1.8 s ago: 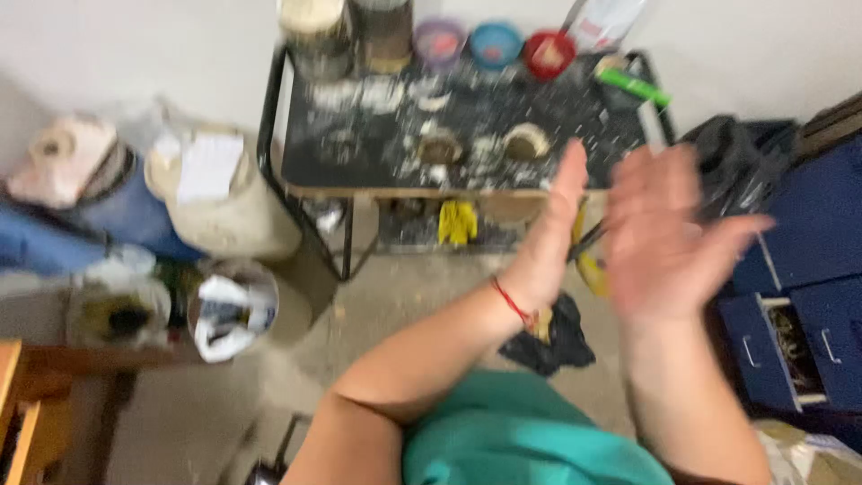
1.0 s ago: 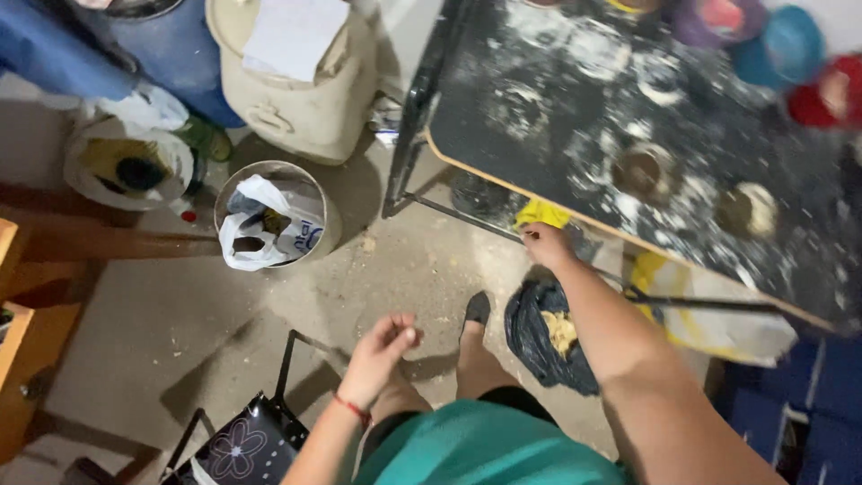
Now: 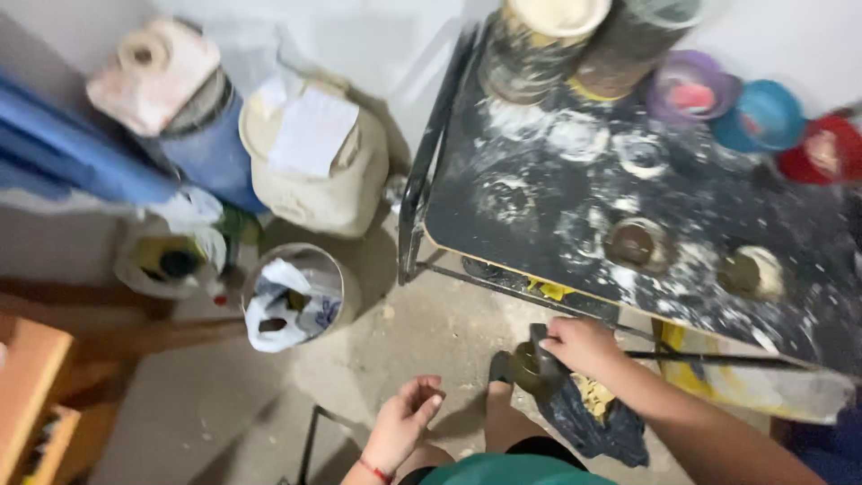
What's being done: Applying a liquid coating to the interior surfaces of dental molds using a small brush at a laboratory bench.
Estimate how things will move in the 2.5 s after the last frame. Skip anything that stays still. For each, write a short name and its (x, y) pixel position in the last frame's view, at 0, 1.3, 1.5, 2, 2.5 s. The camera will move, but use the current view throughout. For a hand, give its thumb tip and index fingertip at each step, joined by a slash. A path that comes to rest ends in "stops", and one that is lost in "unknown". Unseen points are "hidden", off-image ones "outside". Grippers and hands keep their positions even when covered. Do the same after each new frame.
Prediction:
grey metal flask clamp: (540, 350) (569, 245) (575, 243) (565, 216) (472, 181)
dark brass flask half: (527, 373) (600, 256) (599, 252) (595, 246) (595, 200)
left hand: (437, 398)/(438, 385) (580, 246)/(583, 200) (576, 252)/(577, 204) (574, 242)/(564, 205) (497, 201)/(454, 180)
right hand: (543, 344)/(554, 344) (583, 235)/(627, 256) (582, 220)/(605, 246) (581, 300)/(616, 201) (576, 250)/(608, 176)

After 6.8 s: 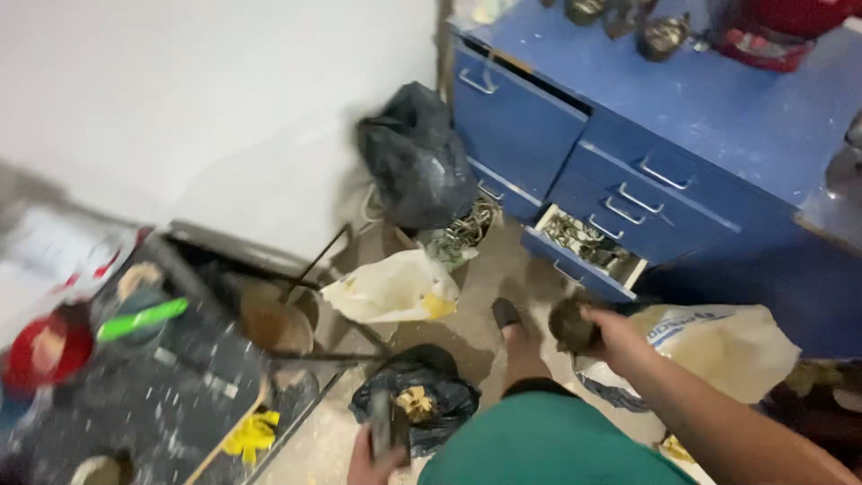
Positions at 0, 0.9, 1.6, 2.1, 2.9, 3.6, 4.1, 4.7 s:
grey metal flask clamp: (388, 424) (510, 15) (493, 11) hidden hidden hidden hidden hidden
dark brass flask half: (572, 326) (550, 33) (532, 27) hidden hidden hidden hidden hidden
left hand: (406, 418)/(386, 390) (506, 41)/(499, 19) (442, 304)/(433, 299) outside outside outside outside outside
right hand: (576, 307)/(581, 309) (544, 69)/(559, 76) (497, 231)/(505, 233) (390, 456)/(376, 459) (165, 463)/(179, 465) outside outside outside

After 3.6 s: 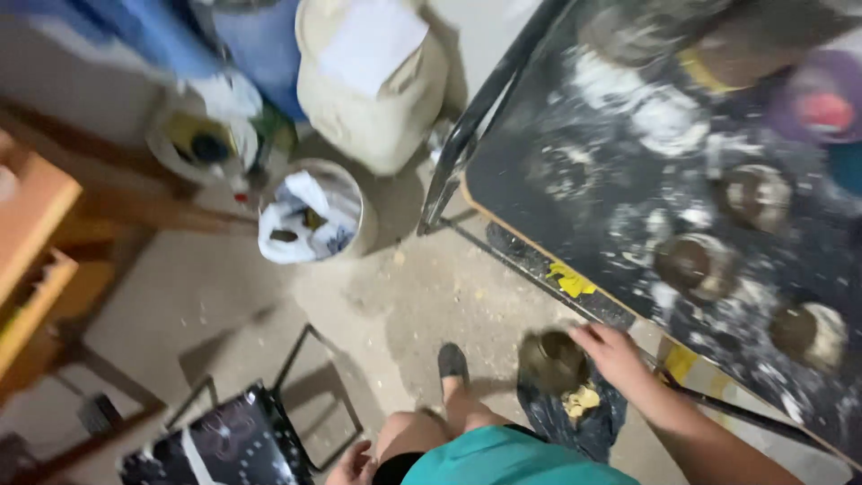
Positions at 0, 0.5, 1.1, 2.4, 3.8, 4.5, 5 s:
dark metal flask clamp: (571, 353) (643, 275) hidden (642, 221) (519, 187) (520, 392) (661, 481)
large brass flask half: (550, 361) (626, 261) hidden (663, 250) outside outside outside
oval brass flask mold with plaster rim: hidden hidden hidden hidden (839, 260) outside outside
left hand: (376, 455)/(370, 439) (578, 330)/(584, 236) (606, 241)/(647, 197) (648, 235)/(655, 205) (505, 201)/(498, 168) (520, 410)/(490, 391) unknown
right hand: (573, 326)/(575, 340) (650, 269)/(655, 291) (621, 170)/(655, 179) (682, 178)/(689, 222) (833, 307)/outside outside outside

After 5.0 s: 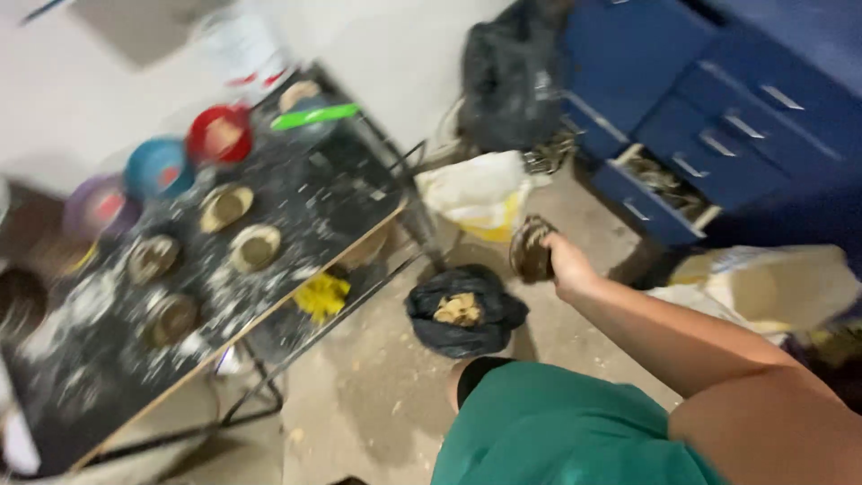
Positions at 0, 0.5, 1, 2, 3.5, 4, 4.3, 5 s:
dark metal flask clamp: (331, 389) (449, 297) outside outside hidden hidden hidden hidden
large brass flask half: (533, 249) (682, 182) (749, 22) (758, 11) hidden hidden hidden hidden
round dark brass flask mold: (170, 319) (170, 319) (170, 319) (170, 319) (170, 319) (170, 319) (170, 319) (153, 339)
right hand: (537, 239)/(543, 243) (696, 169)/(700, 175) (760, 22)/(761, 32) (773, 20)/(783, 28) (487, 321)/(486, 305) (417, 293)/(417, 283) (409, 295)/(407, 285) (317, 401)/(326, 393)

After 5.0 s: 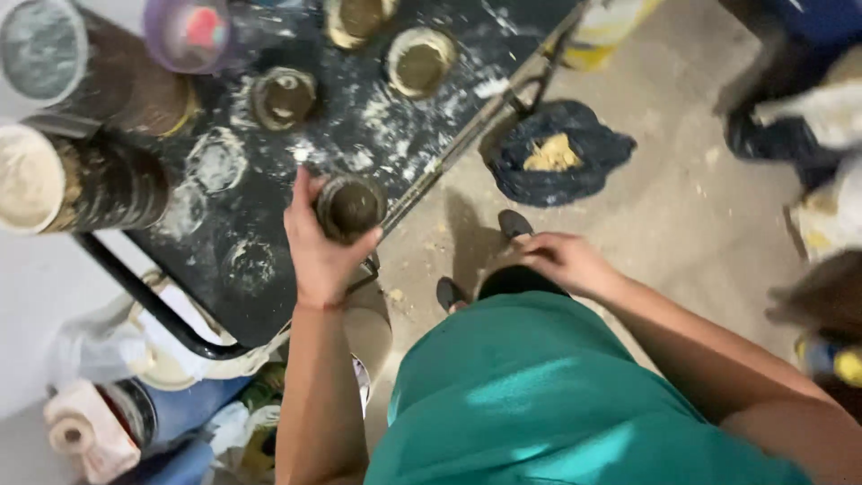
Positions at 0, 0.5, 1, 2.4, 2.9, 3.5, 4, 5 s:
round dark brass flask mold: (350, 209) (513, 290) (747, 46) (474, 143) (338, 154) stops
brass flask mold with plaster rim: (420, 62) (420, 62) (420, 62) (420, 62) (420, 62) (424, 60) (733, 5) outside
left hand: (380, 238)/(300, 172) (496, 317)/(515, 261) (554, 275)/(548, 230) (498, 182)/(424, 85) (369, 175)/(308, 130) (441, 98)/(394, 32) (639, 96)/outside (671, 181)/(703, 99)
right hand: (521, 258)/(521, 250) (502, 282)/(506, 274) (771, 54)/(778, 50) (476, 149)/(458, 90) (495, 181)/(490, 145) (572, 187)/(572, 165) (722, 44)/outside (810, 13)/outside

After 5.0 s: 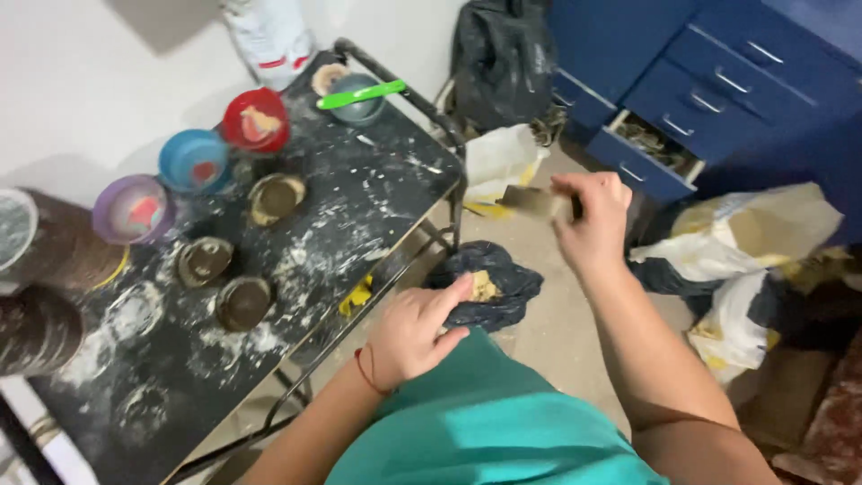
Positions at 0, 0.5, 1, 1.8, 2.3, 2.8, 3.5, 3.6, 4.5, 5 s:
brass flask mold with plaster rim: (536, 202) (480, 246) (436, 269) (461, 275) (468, 278) (490, 272) (459, 288) (442, 291) (347, 222) (337, 227)
left hand: (468, 331)/(468, 278) (455, 292)/(410, 217) (423, 251)/(422, 232) (407, 244)/(445, 232) (464, 276)/(448, 235) (478, 285)/(460, 238) (468, 336)/(437, 250) (462, 329)/(415, 254) (367, 240)/(325, 202) (222, 285)/(190, 228)
right hand: (559, 216)/(558, 182) (487, 236)/(500, 196) (461, 283)/(443, 267) (475, 318)/(467, 219) (475, 320)/(478, 228) (500, 277)/(501, 255) (452, 278)/(461, 243) (435, 286)/(443, 244) (409, 275)/(417, 242) (457, 286)/(462, 260)

